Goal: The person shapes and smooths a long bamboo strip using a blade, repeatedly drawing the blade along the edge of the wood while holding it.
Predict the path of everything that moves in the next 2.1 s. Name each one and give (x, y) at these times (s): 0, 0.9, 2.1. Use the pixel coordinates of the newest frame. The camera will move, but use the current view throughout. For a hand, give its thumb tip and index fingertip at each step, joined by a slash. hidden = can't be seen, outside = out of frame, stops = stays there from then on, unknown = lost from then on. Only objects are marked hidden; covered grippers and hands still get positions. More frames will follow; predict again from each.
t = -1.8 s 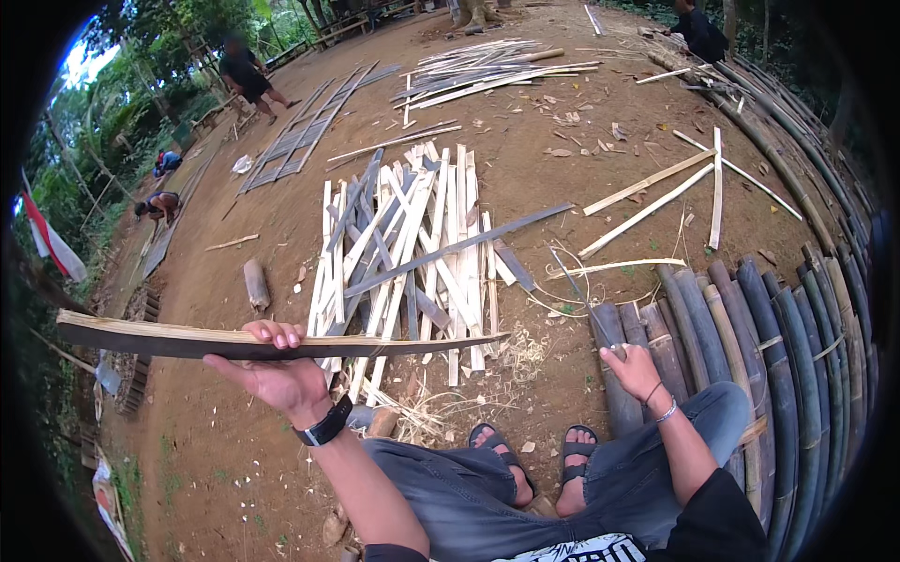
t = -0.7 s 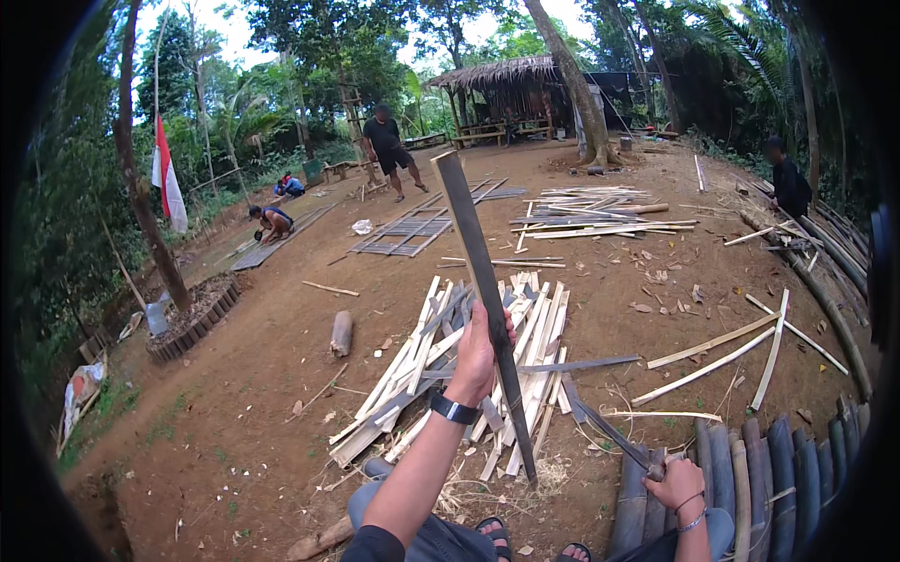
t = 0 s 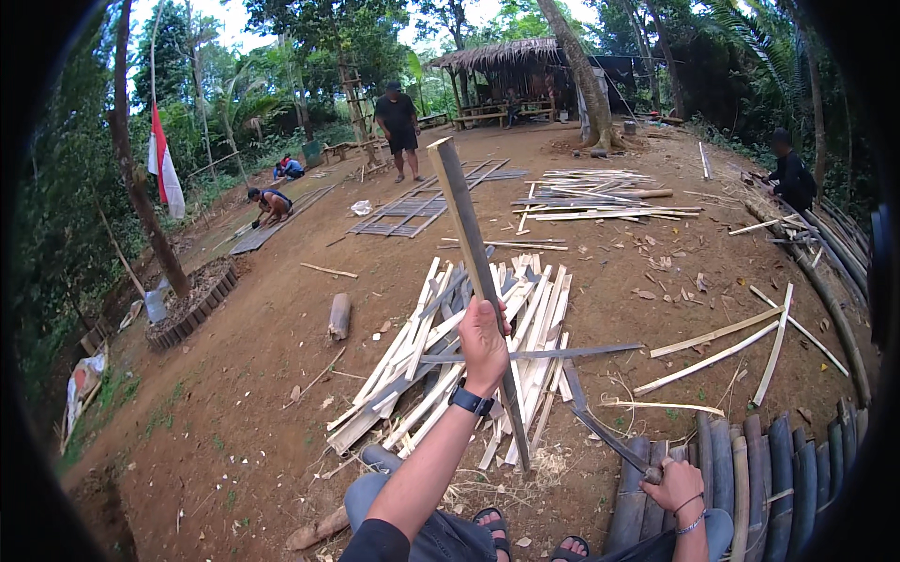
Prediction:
long tapered bamboo strip: (485, 302) (509, 296) (452, 371)
machete: (617, 445) (614, 456) (608, 481)
left hand: (483, 303)/(503, 309) (507, 311)/(528, 318) (405, 350)/(434, 349)
right hand: (645, 487)/(666, 478) (644, 493)/(667, 482) (635, 510)/(653, 501)

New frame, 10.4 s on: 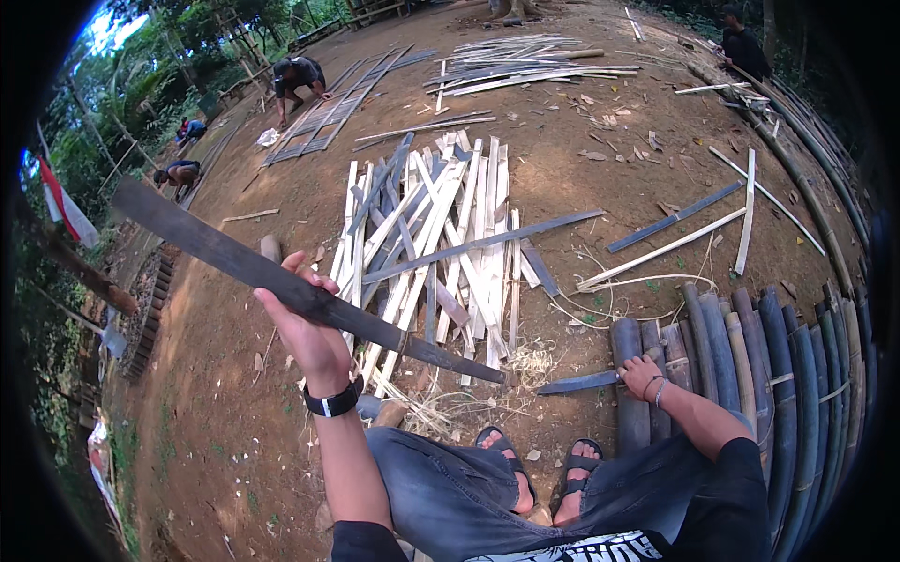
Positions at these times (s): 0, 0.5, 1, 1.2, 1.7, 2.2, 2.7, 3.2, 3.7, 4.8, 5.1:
long tapered bamboo strip: (309, 301) (265, 286) (283, 382) (256, 361) (249, 350) (211, 455) (417, 422) (390, 446) (395, 424) (387, 416) (388, 430)
machete: (585, 381) (591, 376) (653, 301) (649, 304) (578, 356) (534, 364) (598, 333) (492, 411) (529, 391) (483, 399) (506, 390)
left hand: (258, 292)/(301, 256) (223, 296)/(282, 274) (212, 374)/(249, 384) (114, 364)/(147, 386) (111, 362)/(145, 386) (97, 485)/(127, 505) (363, 421)/(385, 418) (283, 477)/(321, 473) (266, 434)/(297, 453) (264, 419)/(293, 427) (278, 432)/(313, 447)
right hand: (625, 390)/(626, 373) (623, 377)/(631, 364) (685, 362)/(701, 359) (672, 361)/(688, 359) (613, 387)/(635, 377) (567, 387)/(589, 391) (607, 378)/(613, 395) (535, 461)/(549, 453) (527, 442)/(538, 449) (516, 449)/(525, 451) (522, 443)/(532, 449)

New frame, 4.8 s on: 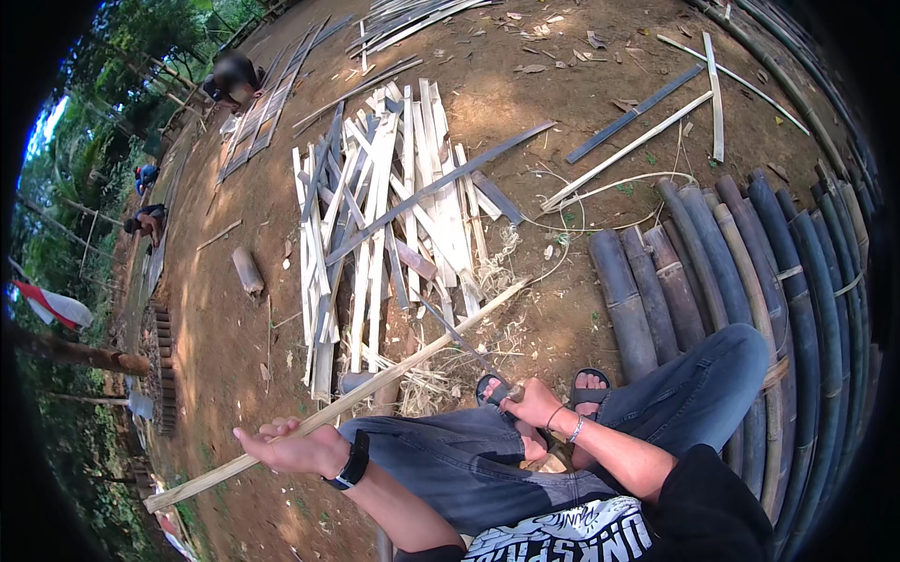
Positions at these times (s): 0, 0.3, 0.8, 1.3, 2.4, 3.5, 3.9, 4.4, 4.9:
long tapered bamboo strip: (345, 402) (344, 418) (350, 431) (355, 442) (342, 429) (350, 362) stops
machete: (468, 347) (489, 333) (505, 332) (499, 349) (451, 359) (470, 325) (516, 305) (504, 298) (472, 324)
left hand: (233, 437)/(260, 436) (243, 446)/(277, 452) (283, 465)/(303, 469) (312, 500)/(316, 486) (301, 474)/(309, 464) (234, 388)/(256, 403) (233, 390)/(256, 402) (233, 388)/(254, 400) (230, 388)/(248, 399)
right hand: (512, 395)/(523, 393) (516, 387)/(529, 391) (533, 388)/(542, 390) (520, 399)/(535, 400) (501, 412)/(512, 411) (506, 377)/(514, 375) (520, 362)/(532, 362) (515, 357)/(526, 358) (509, 370)/(519, 367)

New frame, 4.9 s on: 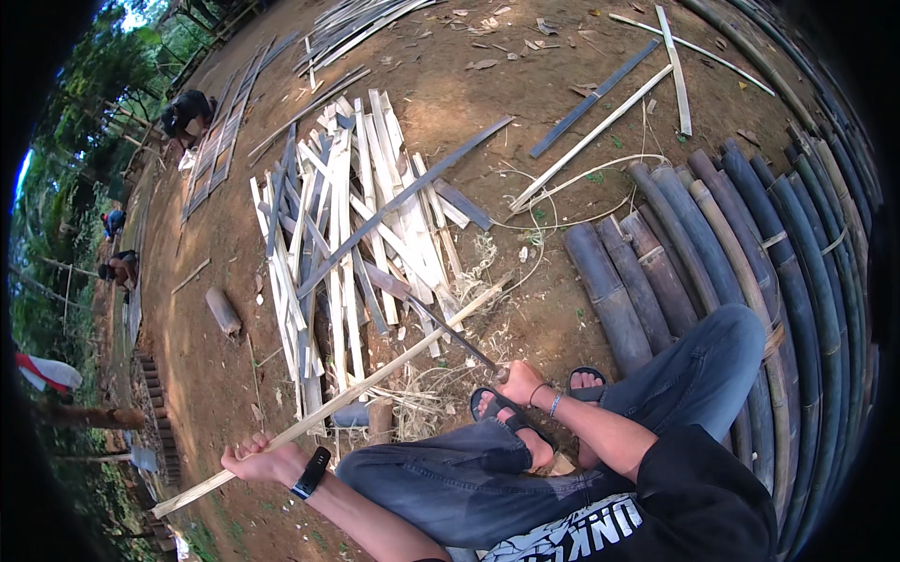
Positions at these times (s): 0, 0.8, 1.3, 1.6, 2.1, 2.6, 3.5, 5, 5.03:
long tapered bamboo strip: (337, 402) (340, 392) (326, 408) (318, 456) (321, 470) (329, 471) (299, 455) (312, 444) (313, 444)
machete: (458, 339) (519, 287) (480, 335) (467, 352) (462, 340) (491, 330) (484, 335) (456, 331) (454, 326)
left hand: (224, 448)/(244, 456) (223, 439)/(244, 448) (223, 443)/(247, 453) (257, 490)/(276, 488) (286, 519)/(293, 501) (298, 535)/(300, 513) (239, 508)/(249, 453) (253, 450)/(296, 450) (254, 451)/(296, 450)
right hand: (503, 380)/(513, 375) (523, 345)/(530, 342) (507, 375)/(519, 373) (493, 399)/(504, 396) (505, 394)/(517, 393) (505, 406)/(517, 407) (520, 391)/(537, 382) (497, 385)/(522, 375) (497, 386)/(525, 373)

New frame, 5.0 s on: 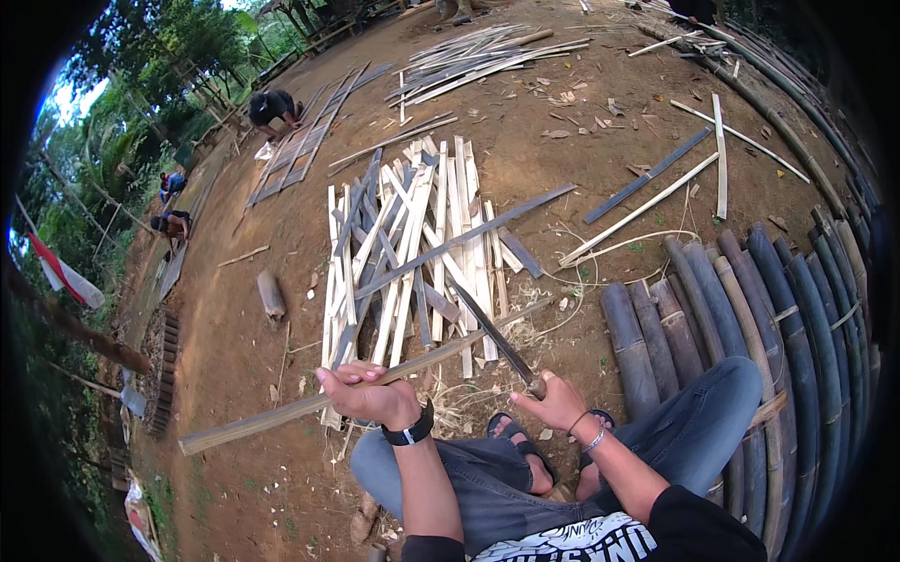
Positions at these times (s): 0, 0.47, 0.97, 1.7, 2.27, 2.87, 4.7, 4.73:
long tapered bamboo strip: (368, 382) (368, 389) (371, 394) (383, 383) (399, 378) (399, 381) (405, 380) (406, 380)
machete: (495, 337) (506, 332) (492, 349) (490, 360) (493, 364) (473, 367) (496, 354) (510, 352)
left hand: (313, 375)/(351, 385) (332, 373)/(369, 385) (333, 380)/(370, 391) (338, 372)/(369, 391) (336, 377)/(366, 398) (339, 385)/(365, 404) (348, 391)/(374, 407) (348, 391)/(374, 407)
right hand: (521, 392)/(545, 390) (527, 390)/(536, 397) (527, 405)/(532, 420) (515, 396)/(520, 424) (524, 387)/(528, 415) (505, 399)/(519, 422) (528, 381)/(539, 410) (530, 378)/(542, 408)

